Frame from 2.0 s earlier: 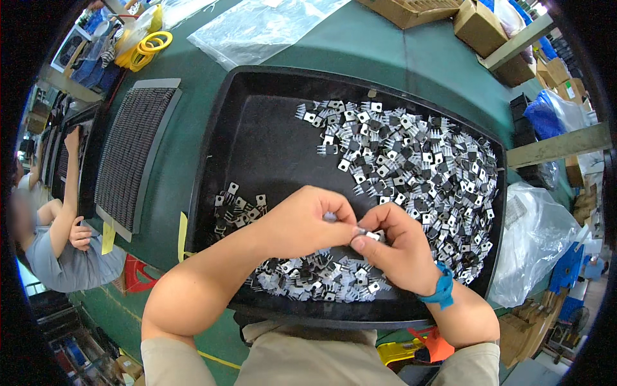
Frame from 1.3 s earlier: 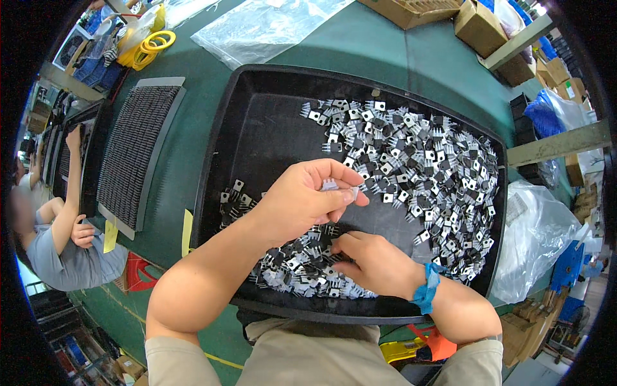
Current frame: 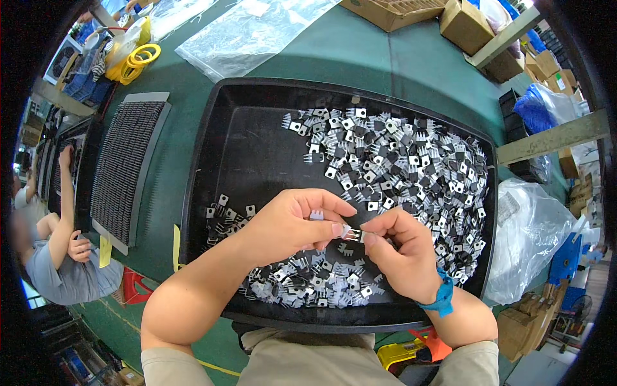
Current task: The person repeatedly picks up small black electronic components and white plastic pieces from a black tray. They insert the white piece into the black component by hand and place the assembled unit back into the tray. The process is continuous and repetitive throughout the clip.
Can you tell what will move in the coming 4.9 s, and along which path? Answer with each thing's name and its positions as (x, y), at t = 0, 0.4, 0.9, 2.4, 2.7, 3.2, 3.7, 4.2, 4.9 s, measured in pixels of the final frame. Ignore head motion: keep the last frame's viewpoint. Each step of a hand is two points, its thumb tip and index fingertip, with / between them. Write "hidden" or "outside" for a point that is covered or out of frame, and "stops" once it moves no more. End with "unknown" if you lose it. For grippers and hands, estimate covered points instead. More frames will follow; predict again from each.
handful of white plastic pieces: (316, 215) (317, 217) (319, 219) (320, 209) (324, 228) (324, 231) (318, 224) (319, 228) (323, 212)
handful of black components with white sleeves: hidden hidden hidden (403, 226) (400, 228) (394, 231) (388, 234) hidden hidden
black three-pin component: hidden hidden hidden (371, 217) (358, 229) (352, 237) (359, 231) (356, 236) hidden
left hand: (343, 227)/(352, 215) (345, 232)/(353, 216) (345, 235)/(350, 227) (339, 219)/(347, 199) (344, 241)/(353, 211) (344, 244)/(355, 214) (344, 236)/(344, 236) (342, 242)/(342, 243) (326, 190)/(339, 197)
right hand: (368, 239)/(366, 232) (367, 237)/(365, 231) (359, 239)/(356, 232) (378, 224)/(376, 212) (369, 234)/(364, 225) (360, 243)/(354, 234) (367, 233)/(364, 223) (358, 231)/(356, 225) (342, 275)/(343, 267)

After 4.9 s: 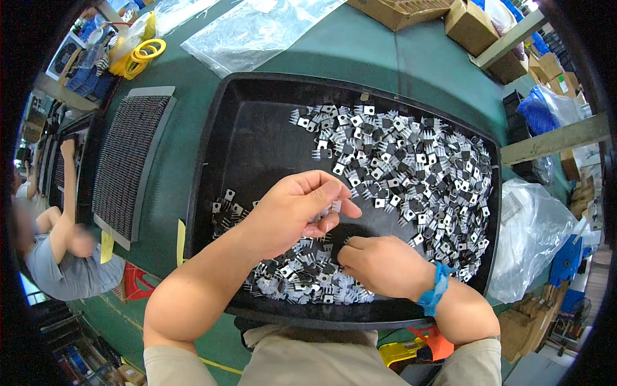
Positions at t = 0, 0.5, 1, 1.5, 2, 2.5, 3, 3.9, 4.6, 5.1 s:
handful of white plastic pieces: (331, 207) (339, 205) (342, 211) (342, 211) (345, 220) hidden hidden hidden hidden hidden
handful of black components with white sleeves: hidden (402, 229) (396, 234) (395, 237) (396, 235) (397, 234) (386, 236) hidden (398, 243) (391, 250)
black three-pin component: hidden (374, 220) (367, 228) (367, 231) (363, 235) (367, 229) (363, 231) hidden hidden hidden
black three-pin component: hidden hidden hidden hidden hidden hidden hidden (338, 254) (369, 235) (368, 238)
white plastic piece: hidden (345, 218) (347, 225) (348, 227) (350, 235) (354, 229) (353, 232) hidden hidden hidden
white plastic piece: hidden hidden hidden hidden hidden hidden hidden (339, 194) (351, 223) (354, 230)
left hand: (334, 186)/(347, 193) (347, 214)/(357, 199) (350, 220)/(361, 203) (351, 220)/(363, 203) (349, 229)/(362, 216) (348, 227)/(347, 229) (351, 236)/(348, 238) (340, 198)/(354, 185) (348, 220)/(352, 223) (349, 225)/(353, 231)
right hand: (348, 271)/(349, 263) (376, 230)/(379, 214) (372, 235)/(372, 222) (370, 237)/(370, 226) (367, 241)/(367, 229) (372, 240)/(373, 224) (373, 223)/(368, 217) (353, 260)/(350, 251) (378, 244)/(374, 229) (370, 249)/(372, 232)

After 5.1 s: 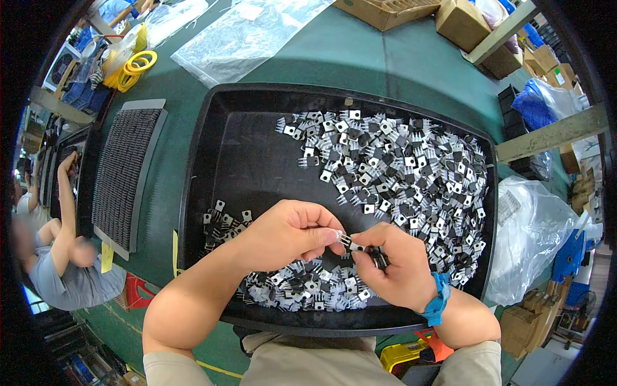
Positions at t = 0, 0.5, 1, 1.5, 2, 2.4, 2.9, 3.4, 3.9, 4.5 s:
handful of white plastic pieces: hidden hidden hidden (320, 207) (322, 219) (323, 222) (324, 226) (325, 229) (323, 232) (320, 234)
handful of black components with white sleeves: (379, 258) (380, 247) (371, 242) (372, 244) (373, 247) (374, 249) (396, 237) (384, 253) stops
black three-pin component: hidden hidden hidden hidden hidden hidden (373, 233) (362, 246) (358, 240) (355, 241)
white plastic piece: hidden hidden hidden hidden hidden (354, 245) (342, 234) (344, 238) stops
left hand: (336, 233)/(341, 239) (335, 242)/(337, 244) (335, 244)/(338, 239) (325, 212)/(334, 203) (326, 226)/(338, 221) (347, 239)/(344, 252) (339, 225)/(339, 231) (342, 235)/(344, 233) (344, 245)/(345, 240) (342, 247)/(343, 242)
right hand: (358, 257)/(358, 239) (359, 249)/(356, 239) (348, 248)/(355, 241) (363, 280)/(364, 272) (357, 289)/(352, 282) (352, 258)/(356, 242) (368, 240)/(374, 225) (363, 252)/(357, 237) (369, 245)/(364, 232) (364, 248)/(359, 235)

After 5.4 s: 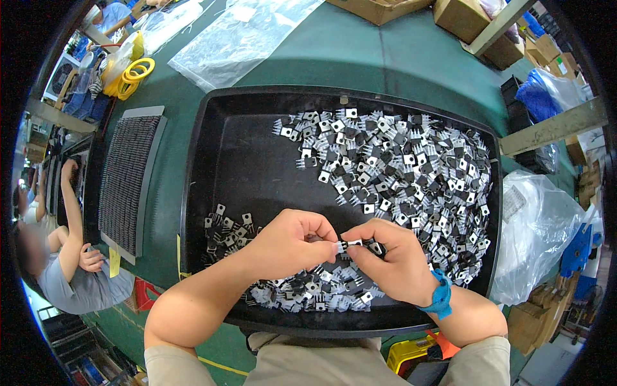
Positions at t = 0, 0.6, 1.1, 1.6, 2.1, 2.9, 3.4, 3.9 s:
handful of black components with white sleeves: (376, 248) (374, 243) (379, 234) (376, 249) (372, 264) (384, 249) (391, 239) (389, 228)
white plastic piece: hidden hidden hidden hidden (332, 223) (344, 242) (349, 238) (341, 244)
left hand: (337, 250)/(334, 251) (337, 246)/(333, 249) (334, 238)/(336, 238) (328, 216)/(338, 214) (332, 225)/(343, 220) (339, 244)/(344, 243) (339, 238)/(342, 240) (341, 250)/(339, 253)
right hand: (354, 250)/(349, 239) (351, 247)/(345, 237) (355, 244)/(355, 241) (357, 290)/(356, 286) (351, 271)/(353, 262) (360, 243)/(366, 236) (364, 238)/(368, 231) (360, 230)/(361, 230)

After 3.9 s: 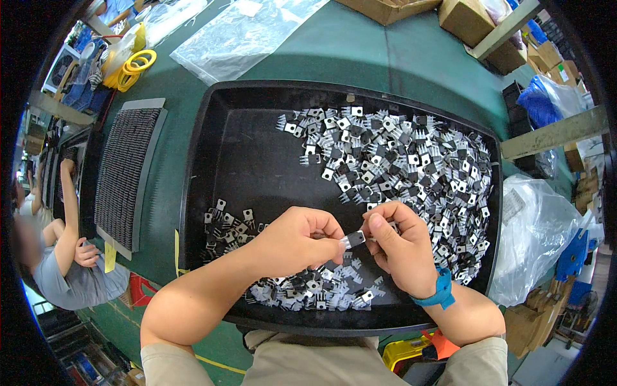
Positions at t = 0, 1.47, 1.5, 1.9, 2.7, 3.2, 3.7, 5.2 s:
handful of black components with white sleeves: (393, 227) (390, 244) (393, 242) (389, 258) (393, 243) (383, 231) hidden (392, 244)
black three-pin component: hidden (360, 251) (363, 248) (356, 245) (360, 239) (355, 249) hidden hidden
white plastic piece: hidden (342, 233) (343, 234) (344, 246) (349, 240) (347, 250) hidden hidden
white plastic piece: hidden hidden hidden hidden hidden hidden (325, 203) (344, 237)
left hand: (344, 249)/(342, 251) (342, 235)/(347, 229) (343, 237)/(347, 231) (342, 254)/(344, 246) (341, 245)/(341, 245) (345, 253)/(341, 255) (330, 207)/(341, 195) (341, 238)/(353, 224)
right hand: (364, 229)/(365, 228) (367, 254)/(365, 244) (370, 251)/(367, 240) (367, 252)/(364, 240) (366, 244)/(366, 233) (356, 237)/(359, 235) (336, 273)/(333, 264) (366, 243)/(369, 238)

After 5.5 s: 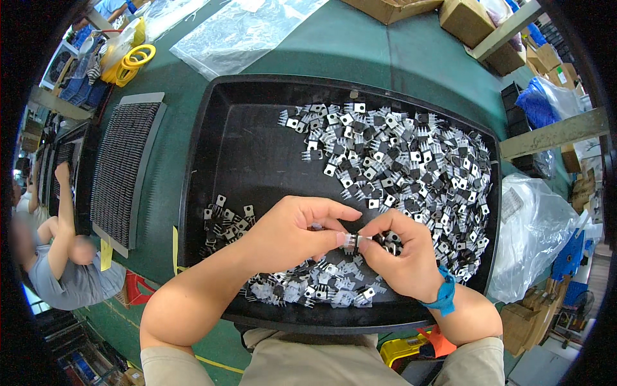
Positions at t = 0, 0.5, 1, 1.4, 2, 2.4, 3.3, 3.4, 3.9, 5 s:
handful of black components with white sleeves: (390, 242) (394, 225) (374, 185) hidden hidden hidden hidden hidden hidden hidden
black three-pin component: hidden hidden hidden hidden hidden (367, 230) (359, 237) (358, 237) (361, 238) (353, 241)
white plastic piece: hidden hidden hidden hidden hidden (339, 224) (342, 232) (343, 233) (345, 234) (343, 240)
left hand: (346, 237)/(355, 223) (346, 244)/(343, 247) (335, 197)/(329, 208) (260, 138)/(268, 131) (328, 209)/(341, 205) (337, 225)/(355, 203) (343, 232)/(348, 236) (343, 233)/(347, 237) (344, 235)/(347, 240) (342, 243)/(342, 244)
right hand: (364, 242)/(367, 237) (363, 237)/(365, 232) (355, 182)/(358, 172) (292, 137)/(290, 113) (337, 274)/(336, 257) (371, 238)/(368, 223) (369, 248)/(368, 237) (367, 248)/(366, 236) (367, 250)/(366, 239) (358, 246)/(357, 238)

